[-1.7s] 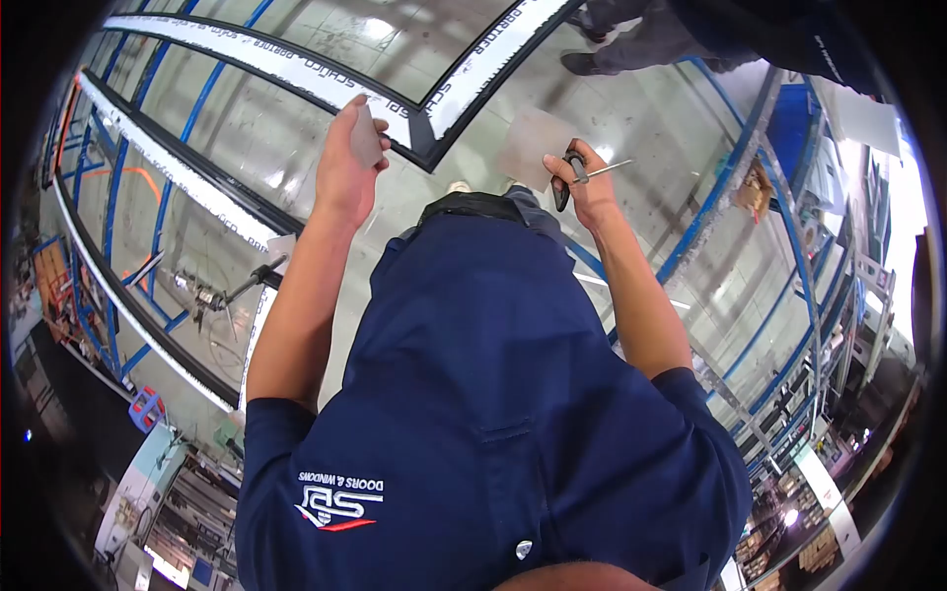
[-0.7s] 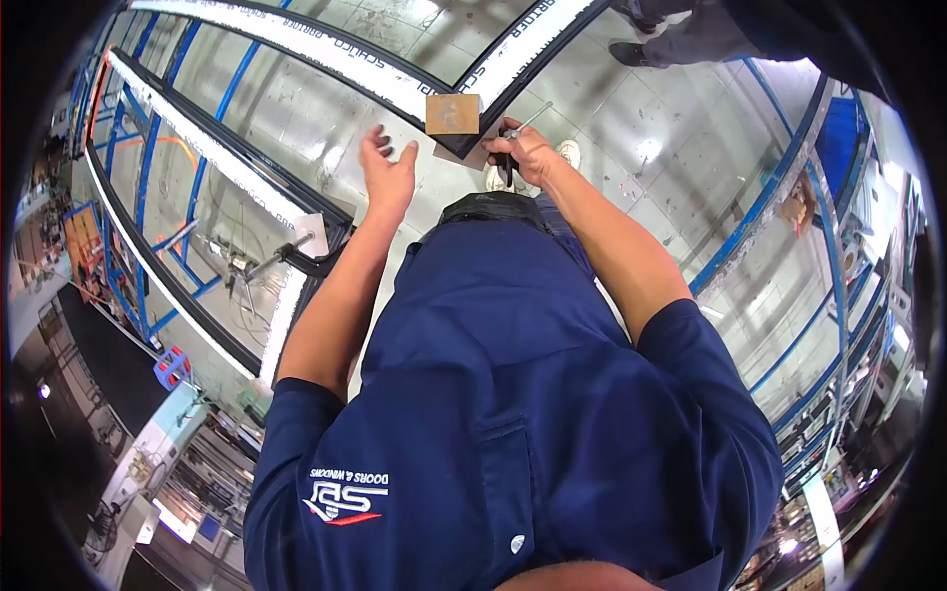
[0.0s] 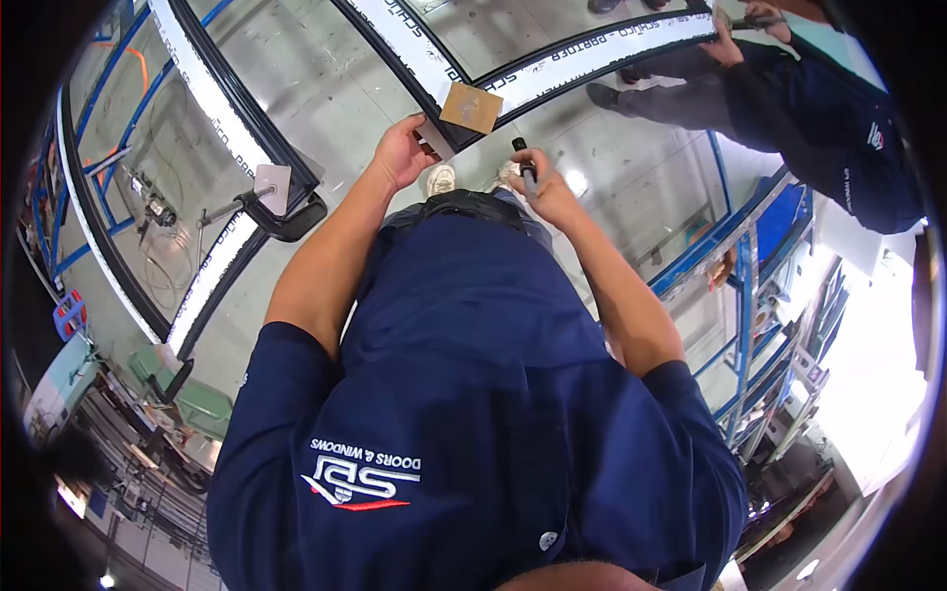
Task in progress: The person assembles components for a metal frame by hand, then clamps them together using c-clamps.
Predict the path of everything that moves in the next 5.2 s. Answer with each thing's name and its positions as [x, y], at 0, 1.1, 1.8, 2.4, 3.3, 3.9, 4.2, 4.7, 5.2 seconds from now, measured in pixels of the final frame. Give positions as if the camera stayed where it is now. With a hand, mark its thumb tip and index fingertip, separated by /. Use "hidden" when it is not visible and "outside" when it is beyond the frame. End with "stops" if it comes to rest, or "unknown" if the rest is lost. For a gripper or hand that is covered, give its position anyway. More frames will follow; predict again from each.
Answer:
black C-clamp: [525, 165] [477, 178] [495, 181] [469, 167] [479, 157] [483, 173] [490, 176] [484, 172] [480, 145]
left hand: [420, 114]/[438, 115] [424, 116]/[445, 114] [426, 117]/[452, 117] [426, 109]/[469, 101] stops
right hand: [509, 178]/[515, 157] [478, 163]/[479, 143] [500, 172]/[498, 153] [468, 158]/[474, 140] [466, 156]/[469, 126] [472, 164]/[471, 140] [473, 160]/[472, 141] [470, 155]/[465, 137] [470, 143]/[472, 113]

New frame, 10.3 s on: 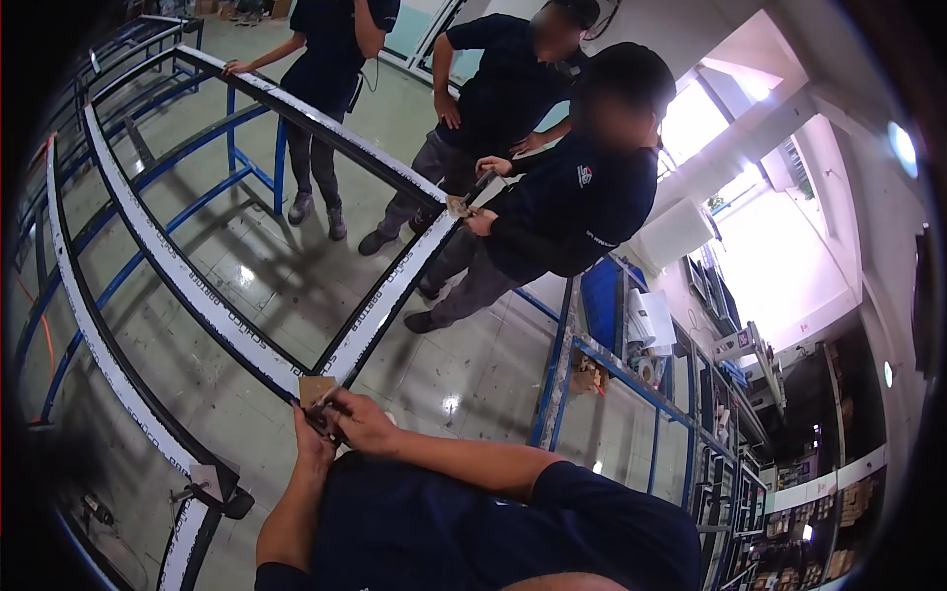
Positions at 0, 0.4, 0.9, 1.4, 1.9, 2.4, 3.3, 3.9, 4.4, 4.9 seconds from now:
right hand: [325, 417]/[316, 404] [331, 403]/[320, 395] [331, 402]/[326, 389] [325, 398]/[322, 385] [322, 389]/[321, 377] [319, 383]/[319, 372] stops

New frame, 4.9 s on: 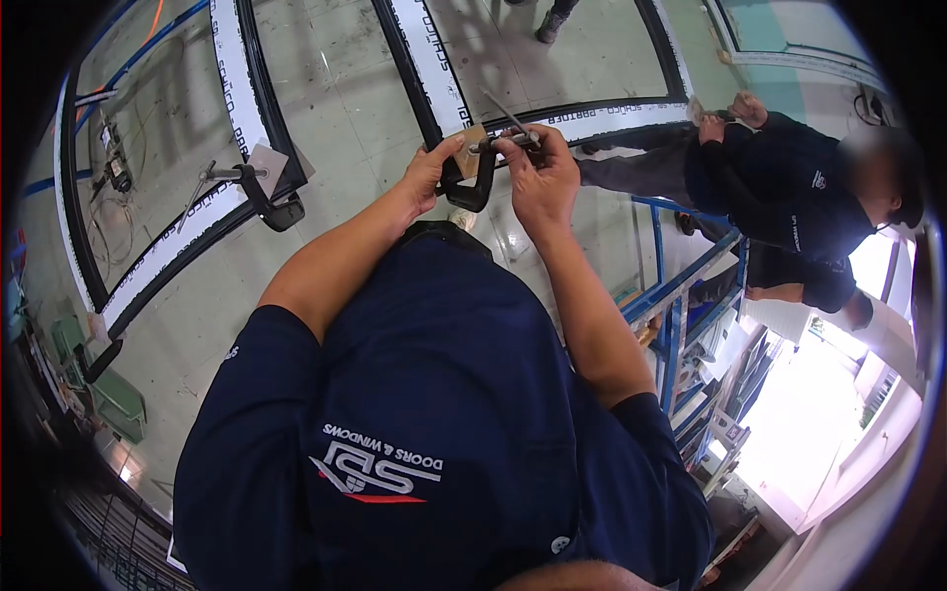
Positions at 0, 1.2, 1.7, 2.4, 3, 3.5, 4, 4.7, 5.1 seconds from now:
right hand: [505, 143]/[513, 126] [494, 149]/[505, 131] [491, 150]/[508, 136] [490, 151]/[503, 133] [499, 181]/[515, 142] [467, 184]/[488, 146] [477, 185]/[480, 133] [501, 185]/[512, 127] [499, 161]/[497, 125]

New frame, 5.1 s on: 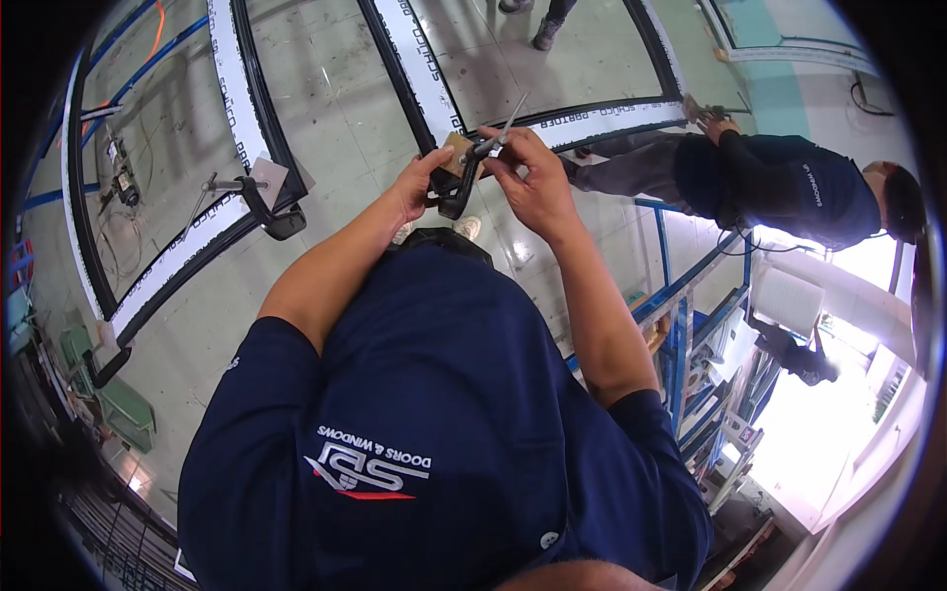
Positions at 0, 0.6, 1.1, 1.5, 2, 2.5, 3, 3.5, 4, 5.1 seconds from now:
black C-clamp: [469, 174] [469, 174] [470, 172] [468, 174] [469, 175] [470, 177] [469, 180] [469, 180] [473, 175] [444, 194]
left hand: [443, 147]/[454, 157] [445, 147]/[451, 159] [448, 147]/[450, 157] [448, 147]/[451, 157] [450, 149]/[443, 156] [451, 149]/[444, 156] [447, 150]/[446, 157] [448, 149]/[441, 158] [426, 139]/[456, 152] [429, 182]/[434, 181]
right hand: [487, 165]/[483, 130] [493, 158]/[497, 139] [522, 150]/[502, 115] [505, 145]/[514, 134] [498, 142]/[504, 130] [498, 141]/[506, 130] [481, 157]/[471, 152] [490, 161]/[474, 160] [517, 173]/[497, 123] [508, 193]/[503, 156]

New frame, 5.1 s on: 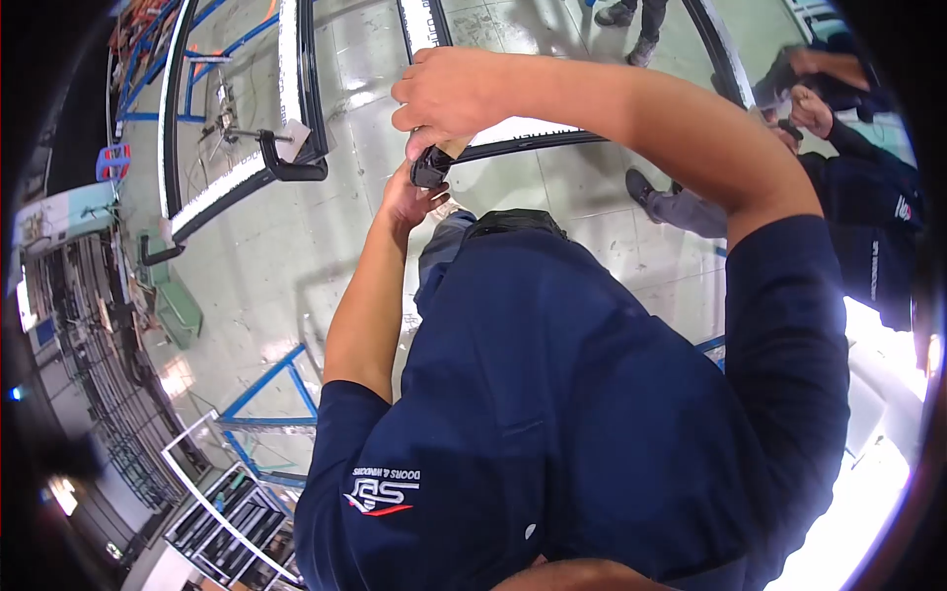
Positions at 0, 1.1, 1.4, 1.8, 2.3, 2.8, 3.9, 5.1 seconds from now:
black C-clamp: [429, 165] [422, 178] [419, 170] [427, 162] [425, 152] [425, 152] [429, 130] [429, 142]
left hand: [419, 153]/[433, 156] [429, 133]/[446, 135] [403, 142]/[414, 141] [395, 146]/[408, 133] [373, 167]/[389, 172] [367, 132]/[365, 112] [416, 119]/[434, 104] [407, 123]/[434, 114]
right hand: [415, 149]/[425, 117] [388, 138]/[410, 117] [387, 136]/[404, 118] [379, 131]/[389, 125] [551, 127]/[546, 117] [524, 173]/[524, 148] [412, 170]/[453, 124] [417, 174]/[451, 124]

